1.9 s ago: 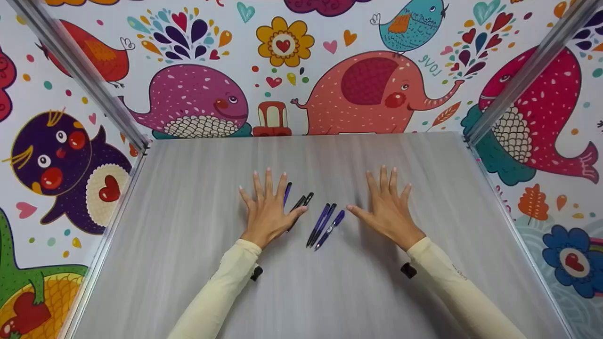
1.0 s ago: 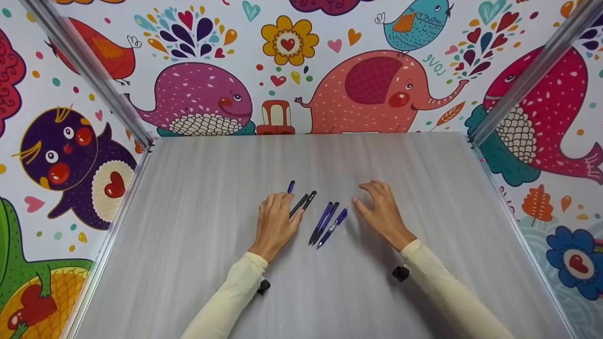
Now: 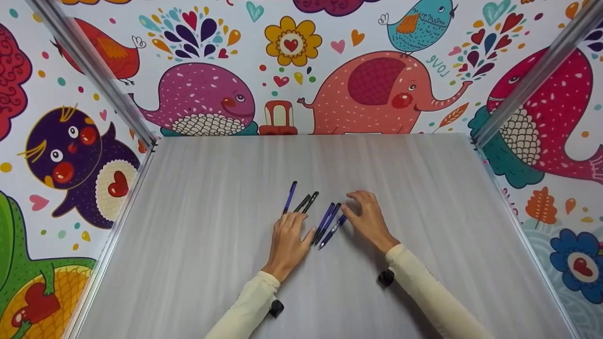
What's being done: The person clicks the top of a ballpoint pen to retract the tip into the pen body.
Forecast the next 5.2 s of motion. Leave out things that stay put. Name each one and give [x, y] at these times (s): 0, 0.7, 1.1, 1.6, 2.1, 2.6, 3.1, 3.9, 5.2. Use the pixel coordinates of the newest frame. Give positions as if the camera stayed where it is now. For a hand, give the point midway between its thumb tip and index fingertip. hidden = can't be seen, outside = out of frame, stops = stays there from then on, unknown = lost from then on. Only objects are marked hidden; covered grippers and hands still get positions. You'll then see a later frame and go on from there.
left hand: [311, 227] [314, 235] [312, 236] [312, 239] [313, 240] [315, 239] [312, 234] [317, 231] [329, 242]
right hand: [344, 206] [339, 208] [335, 210] [331, 213] [330, 213] [330, 213] [330, 207] [328, 204] [326, 211]

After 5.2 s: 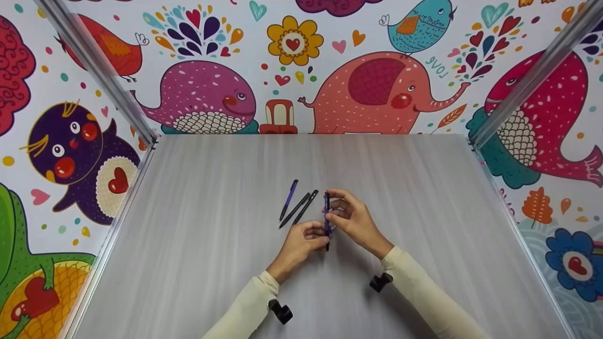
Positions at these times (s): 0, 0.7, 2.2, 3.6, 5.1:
purple pen with black grip: [327, 220] [327, 222] [311, 218] [265, 220] [252, 217]
left hand: [329, 239] [329, 239] [303, 236] [258, 235] [247, 228]
right hand: [326, 208] [325, 209] [325, 211] [338, 216] [342, 216]

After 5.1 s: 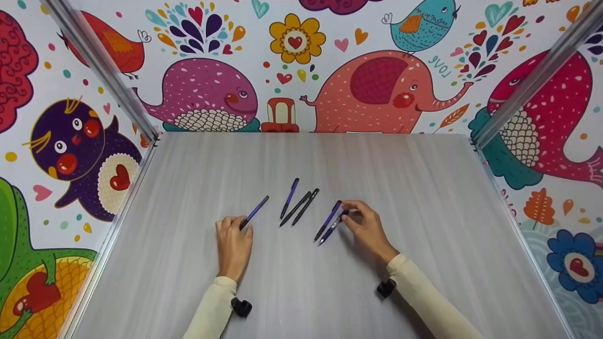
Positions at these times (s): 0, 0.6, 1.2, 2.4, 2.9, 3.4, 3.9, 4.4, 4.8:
purple pen with black grip: [328, 220] [328, 220] [328, 220] [328, 220] [328, 220] [328, 218] [328, 214] [335, 210] [334, 210]
left hand: [248, 226] [262, 226] [290, 231] [318, 232] [322, 231] [321, 232] [321, 229] [328, 229] [332, 230]
right hand: [342, 215] [349, 213] [344, 212] [335, 209] [335, 209] [335, 209] [339, 205] [338, 201] [334, 200]

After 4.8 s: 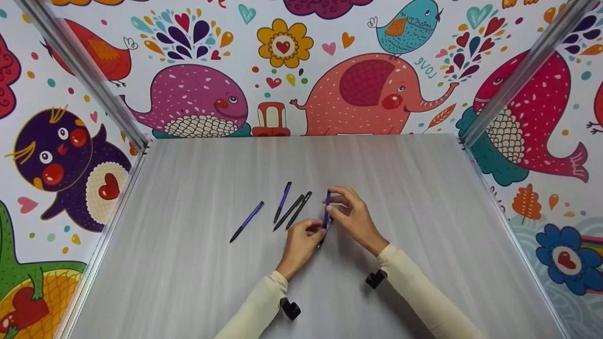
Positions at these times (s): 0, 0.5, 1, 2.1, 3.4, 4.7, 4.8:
purple pen with black grip: [327, 212] [326, 217] [327, 220] [309, 217] [270, 238] [254, 234] [253, 234]
left hand: [325, 232] [327, 235] [329, 237] [305, 237] [261, 253] [243, 248] [243, 247]
right hand: [327, 202] [323, 206] [323, 208] [313, 208] [286, 225] [271, 225] [271, 224]

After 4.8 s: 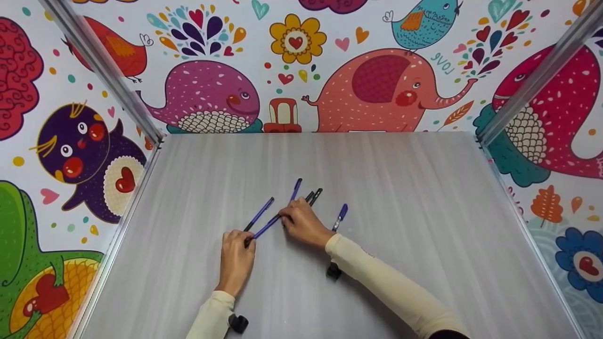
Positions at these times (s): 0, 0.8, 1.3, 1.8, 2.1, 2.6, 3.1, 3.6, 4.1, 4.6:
black pen with white marking: [315, 198] [315, 198] [315, 198] [315, 198] [315, 198] [310, 205] [313, 203] [320, 209] [324, 221] [324, 225]
left hand: [253, 243] [285, 239] [301, 229] [304, 223] [304, 222] [303, 220] [306, 220] [313, 226] [321, 232] [324, 235]
right hand: [281, 220] [313, 203] [320, 201] [318, 198] [317, 197] [318, 197] [323, 194] [326, 196] [325, 199] [324, 203]

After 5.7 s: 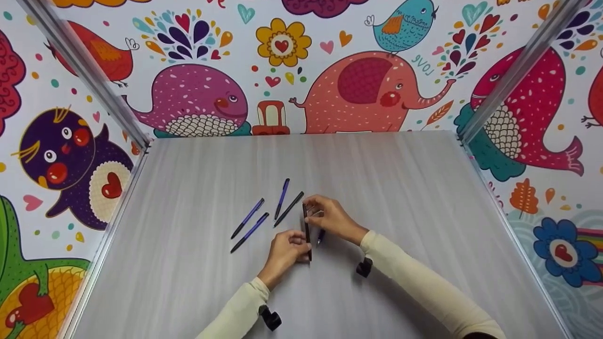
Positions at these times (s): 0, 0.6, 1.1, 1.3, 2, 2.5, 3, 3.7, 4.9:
left hand: [310, 247] [307, 251] [307, 254] [308, 254] [306, 249] [293, 235] [287, 224] stops
right hand: [304, 216] [302, 222] [303, 225] [304, 225] [307, 224] [311, 211] [309, 205] [305, 201] [304, 201]

